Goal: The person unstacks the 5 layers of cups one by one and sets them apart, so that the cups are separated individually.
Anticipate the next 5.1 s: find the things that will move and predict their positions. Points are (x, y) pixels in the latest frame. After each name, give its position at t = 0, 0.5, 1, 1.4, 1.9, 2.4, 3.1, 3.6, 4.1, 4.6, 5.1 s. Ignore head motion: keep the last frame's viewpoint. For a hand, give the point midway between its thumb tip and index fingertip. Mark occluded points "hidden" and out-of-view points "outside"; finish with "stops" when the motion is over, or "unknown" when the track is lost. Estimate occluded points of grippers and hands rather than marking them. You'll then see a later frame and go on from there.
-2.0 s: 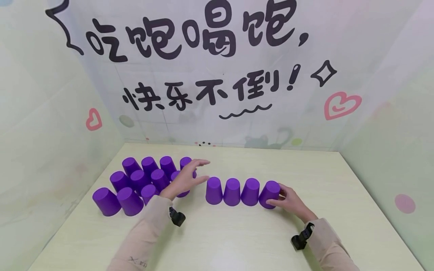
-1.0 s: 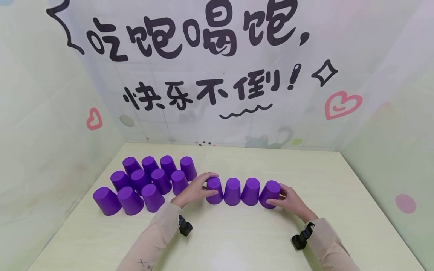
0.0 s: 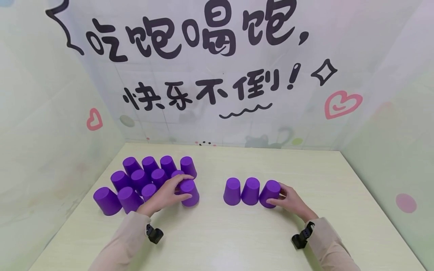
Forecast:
purple plastic cup: (189, 193) (180, 198) (176, 201) stops
purple plastic cup: (233, 192) (233, 192) (233, 192) (233, 192) (233, 192) (233, 192) (233, 192) (230, 189) (214, 168) (207, 169) (207, 169)
left hand: (193, 187) (182, 192) (178, 196) (177, 195) (180, 186) (215, 176) (237, 187) (235, 183) (217, 162) (209, 162) (208, 161)

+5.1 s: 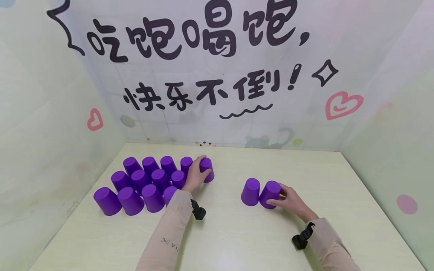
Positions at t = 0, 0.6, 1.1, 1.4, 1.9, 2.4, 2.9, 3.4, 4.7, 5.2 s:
purple plastic cup: (251, 193) (251, 193) (251, 193) (251, 193) (250, 194) (248, 194) (229, 183) (208, 182) (202, 184) (202, 184)
left hand: (208, 162) (208, 161) (228, 154) (250, 170) (258, 189) (256, 188) (233, 177) (212, 175) (204, 177) (203, 177)

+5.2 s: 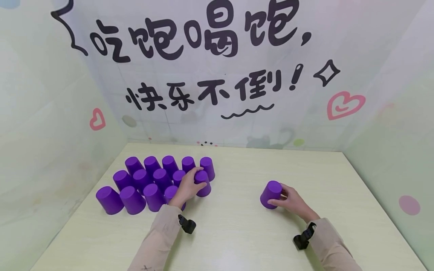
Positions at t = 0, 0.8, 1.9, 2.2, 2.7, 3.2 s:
purple plastic cup: (271, 195) (262, 192) (206, 199) (198, 203) (194, 204) hidden
right hand: (271, 195) (262, 192) (203, 199) (195, 204) (192, 205) unknown

